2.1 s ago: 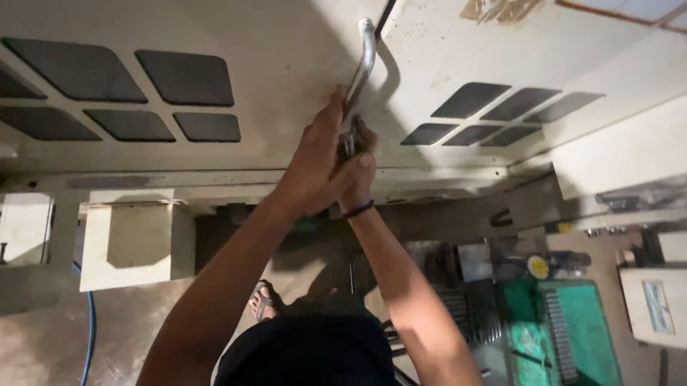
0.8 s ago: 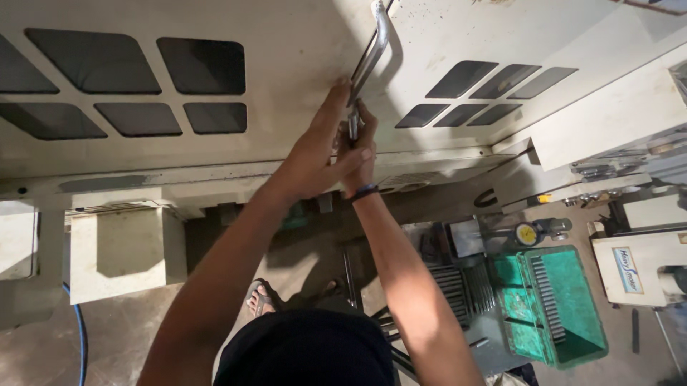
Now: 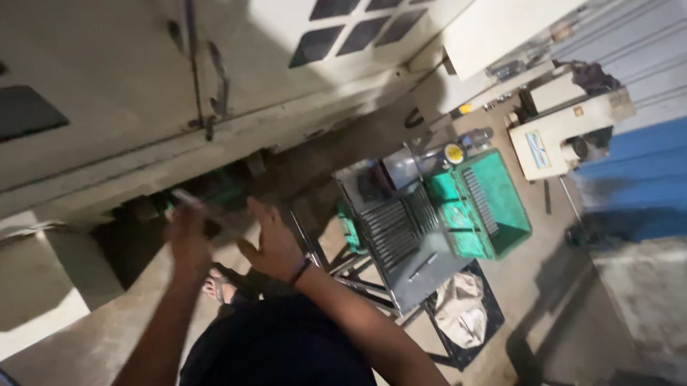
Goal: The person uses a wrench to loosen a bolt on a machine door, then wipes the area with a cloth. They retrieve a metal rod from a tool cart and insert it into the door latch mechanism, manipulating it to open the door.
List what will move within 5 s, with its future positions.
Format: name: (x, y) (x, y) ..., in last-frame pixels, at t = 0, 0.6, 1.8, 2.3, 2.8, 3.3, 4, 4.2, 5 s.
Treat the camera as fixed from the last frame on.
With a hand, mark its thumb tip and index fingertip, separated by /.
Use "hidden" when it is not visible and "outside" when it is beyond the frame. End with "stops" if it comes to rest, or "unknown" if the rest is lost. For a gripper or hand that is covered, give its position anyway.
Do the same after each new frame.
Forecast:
polished steel rod: (204, 211) (160, 360) hidden hidden hidden hidden hidden hidden (320, 239)
off-white cloth rag: (462, 309) (462, 309) (447, 317) (448, 319) (441, 317) (450, 310) (438, 291) (435, 286) (464, 296)
left hand: (196, 207)/(203, 208) (173, 345)/(161, 349) (459, 321)/(460, 300) (448, 317)/(435, 316) (448, 303)/(436, 310) (440, 311)/(435, 297) (452, 306)/(450, 291) (465, 316)/(466, 304) (322, 256)/(326, 254)
right hand: (243, 245)/(253, 204) (389, 247)/(395, 240) (456, 309)/(459, 292) (494, 290)/(475, 281) (475, 297)/(463, 279) (465, 275)/(462, 271) (488, 281)/(502, 280) (490, 290)/(502, 292) (372, 221)/(379, 216)

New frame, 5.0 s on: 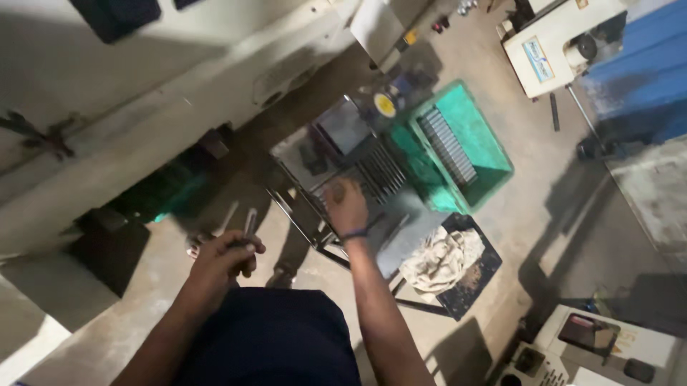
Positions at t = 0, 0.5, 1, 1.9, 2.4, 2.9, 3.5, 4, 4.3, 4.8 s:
polished steel rod: (248, 229) (214, 228) (279, 211) (322, 250) (312, 185) (308, 181) (312, 207) (306, 218) (309, 215) (311, 226)
dark double-ended snap gauge: (317, 163) (325, 165) (308, 208) (327, 243) (373, 258) (371, 264) (329, 241) (323, 247) stops
dark U-shaped snap gauge: (307, 149) (307, 149) (307, 149) (307, 149) (307, 149) (326, 176) (316, 213) (299, 204) stops
left hand: (251, 248)/(259, 244) (215, 243)/(219, 236) (272, 220)/(278, 206) (317, 260)/(308, 253) (317, 195)/(301, 192) (314, 187)/(305, 178) (305, 221)/(309, 200) (297, 228)/(295, 215) (297, 227)/(292, 218) (294, 230)/(293, 228)
right hand: (328, 190)/(337, 182) (324, 172)/(340, 164) (322, 213)/(317, 205) (322, 252)/(317, 237) (377, 259)/(369, 256) (367, 250)/(363, 264) (330, 215)/(316, 218) (316, 223)/(307, 228) (315, 225)/(305, 225) (309, 229)/(305, 232)

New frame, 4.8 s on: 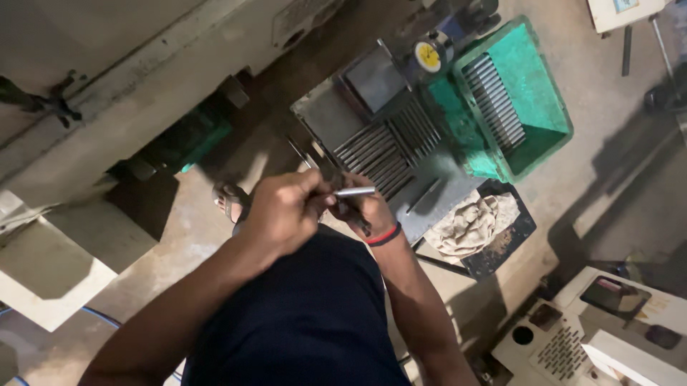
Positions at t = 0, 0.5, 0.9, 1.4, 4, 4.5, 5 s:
polished steel rod: (343, 193) (317, 194) (339, 196) (342, 99) (375, 90) hidden hidden
dark double-ended snap gauge: (357, 219) (360, 217) (396, 183) (426, 220) (417, 250) (451, 242) (467, 236)
left hand: (325, 196)/(324, 194) (330, 198)/(321, 195) (353, 201)/(344, 186) (361, 114)/(354, 107) (374, 107)/(373, 85) unknown
right hand: (339, 192)/(333, 194) (358, 180)/(344, 188) (414, 182)/(397, 190) (440, 226)/(427, 223) (429, 256)/(418, 259) (463, 250)/(453, 250) (479, 242)/(469, 244)

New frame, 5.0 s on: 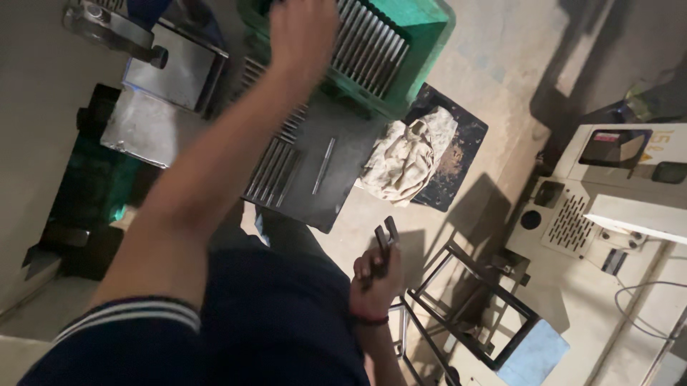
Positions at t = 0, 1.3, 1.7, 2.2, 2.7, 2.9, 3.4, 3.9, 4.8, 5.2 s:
polished steel rod: (323, 165) (271, 239) (21, 322) outside outside outside (31, 367) outside outside outside
dark double-ended snap gauge: (384, 240) (319, 194) (187, 257) (116, 336) (89, 352) (105, 345) (130, 284) (126, 316) (104, 342) (82, 321)
dark U-shaped snap gauge: hidden hidden hidden hidden hidden hidden hidden (96, 299) (80, 305) (72, 308)
left hand: (323, 16)/(322, 7) (261, 258)/(260, 245) (55, 322)/(49, 290) (0, 378)/outside (5, 365)/outside (19, 374)/outside (70, 370)/(65, 337) (4, 359)/(13, 345) outside/(15, 374) outside/(21, 371)
right hand: (400, 247)/(386, 252) (347, 176)/(330, 178) (211, 234)/(191, 234) (116, 292)/(91, 301) (83, 301)/(65, 312) (86, 309)/(79, 300) (145, 269)/(139, 267) (144, 291)/(126, 300) (106, 300)/(95, 322) (86, 301)/(78, 312)

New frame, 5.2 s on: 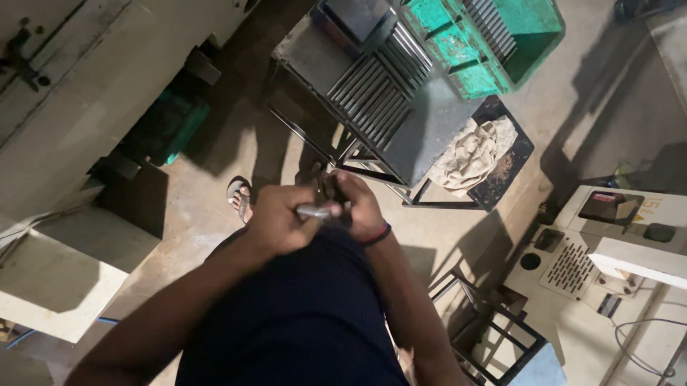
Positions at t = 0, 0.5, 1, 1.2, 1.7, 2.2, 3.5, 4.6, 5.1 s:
polished steel rod: (311, 212) (300, 140) (294, 48) (295, 38) (255, 71) (241, 138) (300, 38) hidden hidden
dark double-ended snap gauge: (336, 191) (322, 167) (321, 75) (323, 66) (330, 76) (307, 62) stops
dark U-shaped snap gauge: (325, 184) (315, 148) (293, 61) (293, 54) (286, 42) stops
left hand: (334, 210)/(322, 205) (308, 151)/(300, 160) (282, 63)/(282, 55) (288, 49)/(280, 42) (258, 82)/(248, 73) (245, 147)/(241, 142) (316, 50)/(313, 44) (342, 0)/outside unknown
right hand: (344, 174)/(328, 189) (333, 143)/(317, 160) (326, 80)/(330, 73) (315, 69)/(324, 67) (331, 80)/(343, 71) (323, 89)/(322, 86) (372, 219)/(391, 214) (381, 289)/(377, 287) (378, 301)/(372, 303)

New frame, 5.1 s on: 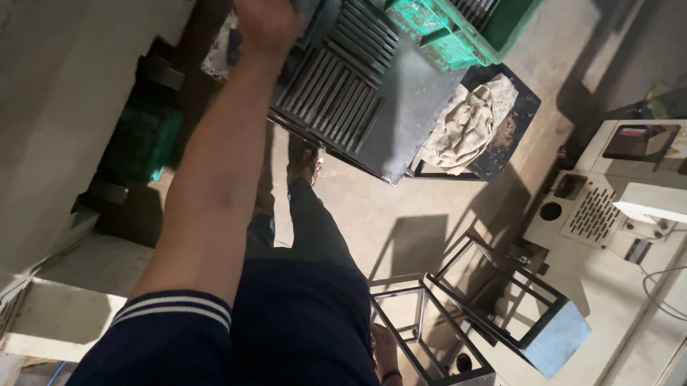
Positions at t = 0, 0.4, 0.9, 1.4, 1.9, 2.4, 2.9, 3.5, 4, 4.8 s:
polished steel rod: hidden hidden (362, 190) outside outside hidden hidden hidden hidden hidden
dull steel rod: hidden hidden hidden hidden hidden hidden hidden hidden (294, 155) outside
right hand: (371, 320)/(367, 319) (383, 308)/(380, 305) (377, 159)/(368, 148) outside outside (369, 125)/(374, 119) (348, 152)/(358, 143) (350, 138)/(351, 145) (282, 136)/(287, 139) outside

